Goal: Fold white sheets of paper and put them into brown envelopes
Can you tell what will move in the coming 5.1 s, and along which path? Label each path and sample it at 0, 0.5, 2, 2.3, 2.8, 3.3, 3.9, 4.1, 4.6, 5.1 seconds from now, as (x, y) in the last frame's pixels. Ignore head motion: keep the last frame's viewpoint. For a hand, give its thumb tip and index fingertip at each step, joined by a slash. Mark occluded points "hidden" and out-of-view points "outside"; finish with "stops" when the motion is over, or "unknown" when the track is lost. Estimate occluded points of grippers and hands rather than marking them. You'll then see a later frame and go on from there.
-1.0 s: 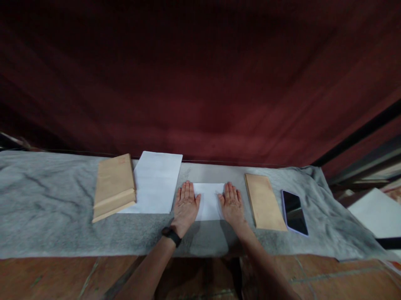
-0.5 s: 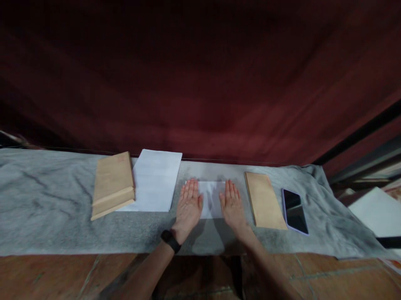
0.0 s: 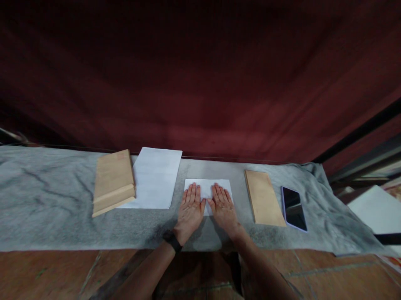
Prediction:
folded white sheet of paper: (207, 197) (207, 197) (208, 196) (208, 196) (208, 197) (208, 197) (211, 197) (221, 191) (217, 191) (210, 200)
left hand: (202, 201)/(199, 188) (199, 200)/(190, 186) (205, 196)/(206, 182) (206, 196)/(208, 183) (198, 193)/(193, 181) (192, 193)/(187, 183) (194, 191)/(188, 180) (195, 182)/(197, 177) (203, 198)/(201, 183) (190, 200)/(189, 181)
right hand: (211, 201)/(213, 188) (220, 200)/(226, 186) (212, 192)/(212, 182) (208, 191)/(209, 182) (216, 192)/(221, 181) (225, 194)/(232, 183) (198, 224)/(202, 198) (217, 198)/(215, 188) (236, 192)/(234, 186) (235, 207)/(234, 194)

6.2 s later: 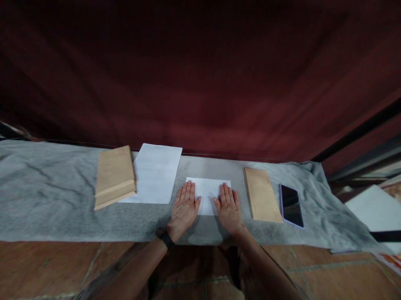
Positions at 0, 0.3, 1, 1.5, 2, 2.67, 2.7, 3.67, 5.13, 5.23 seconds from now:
folded white sheet of paper: (207, 197) (208, 196) (208, 196) (208, 197) (210, 198) (208, 196) (208, 197) (210, 196) (207, 185) (200, 186)
left hand: (198, 199)/(195, 185) (194, 198)/(189, 184) (206, 192)/(207, 181) (199, 192)/(195, 180) (200, 194)/(190, 181) (204, 196)/(202, 183) (205, 197)/(204, 184) (202, 192)/(197, 180) (216, 200)/(214, 184) (209, 188)/(211, 183)
right hand: (216, 200)/(221, 187) (222, 201)/(229, 188) (209, 191)/(210, 181) (215, 193)/(221, 181) (224, 194)/(233, 183) (213, 198)/(213, 186) (214, 197)/(213, 185) (221, 194)/(226, 182) (229, 184)/(224, 189) (232, 181)/(223, 185)

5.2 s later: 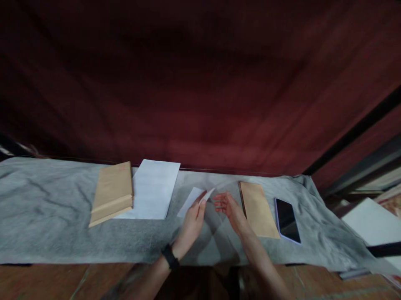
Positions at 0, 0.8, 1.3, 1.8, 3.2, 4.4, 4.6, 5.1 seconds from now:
folded white sheet of paper: (197, 200) (205, 210) (204, 215) stops
left hand: (205, 202)/(207, 197) (184, 211)/(180, 197) (184, 216)/(183, 206) (197, 220)/(202, 205) (204, 218)/(207, 204) (194, 212)/(191, 198) (193, 214)/(187, 199) (200, 226)/(201, 208)
right hand: (226, 194)/(218, 199) (220, 210)/(220, 208) (227, 206)/(229, 198) (201, 219)/(200, 204) (205, 213)/(204, 202) (212, 213)/(218, 199) (215, 214)/(222, 200) (206, 223)/(208, 206)

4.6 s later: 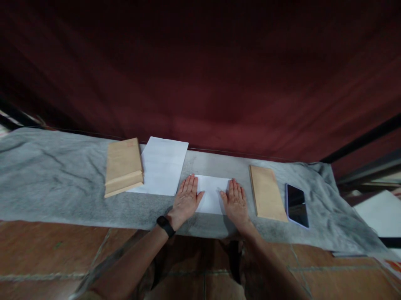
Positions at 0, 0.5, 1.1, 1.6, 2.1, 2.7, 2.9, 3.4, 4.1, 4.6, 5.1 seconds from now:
left hand: (202, 193)/(196, 178) (208, 204)/(210, 188) (210, 211)/(211, 195) (210, 211)/(211, 197) (207, 210)/(204, 195) (213, 207)/(213, 193) (214, 207)/(214, 193) (215, 207)/(214, 193) (207, 195)/(205, 182) (211, 195)/(210, 182) (208, 192)/(207, 178)
right hand: (223, 195)/(231, 182) (214, 202)/(217, 187) (215, 204)/(219, 189) (218, 204)/(223, 190) (224, 205)/(230, 193) (215, 199)/(216, 187) (216, 197)/(217, 185) (218, 196)/(219, 184) (222, 195)/(228, 183) (220, 192)/(223, 181) (216, 192)/(220, 181)

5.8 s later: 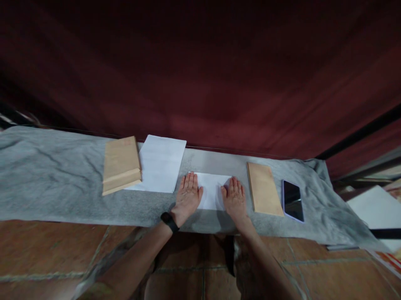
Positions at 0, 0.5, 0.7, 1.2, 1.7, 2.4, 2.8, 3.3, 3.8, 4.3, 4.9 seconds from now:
left hand: (200, 189)/(195, 176) (211, 197)/(213, 184) (211, 197)/(213, 184) (208, 191)/(208, 179) (204, 188)/(200, 176) (208, 196)/(209, 182) (206, 197)/(207, 183) (200, 193)/(198, 179) (198, 188)/(195, 176) (210, 192)/(213, 179) (209, 188)/(211, 177)
right hand: (223, 190)/(230, 180) (212, 191)/(211, 180) (213, 191)/(211, 181) (213, 189)/(216, 178) (219, 190)/(225, 178) (216, 192)/(219, 179) (214, 195)/(218, 182) (218, 195)/(223, 182) (225, 191)/(232, 180) (213, 189)/(214, 179) (213, 187)/(213, 177)

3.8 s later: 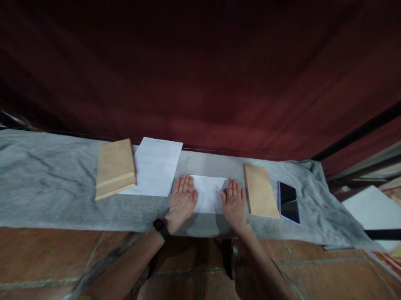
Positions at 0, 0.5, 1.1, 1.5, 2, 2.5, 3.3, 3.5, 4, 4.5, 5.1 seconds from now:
left hand: (194, 191)/(192, 179) (207, 195)/(210, 182) (206, 191)/(208, 179) (204, 191)/(203, 179) (207, 194)/(203, 180) (207, 194)/(203, 181) (198, 192)/(195, 179) (196, 193)/(192, 180) (194, 195)/(188, 181) (193, 195)/(187, 181) (216, 205)/(215, 190)
right hand: (222, 194)/(229, 182) (210, 192)/(211, 181) (209, 190)/(210, 179) (210, 191)/(213, 179) (217, 191)/(220, 180) (222, 191)/(228, 180) (211, 196)/(214, 183) (213, 196)/(218, 183) (219, 196)/(225, 183) (222, 197)/(229, 184) (222, 197)/(229, 184)

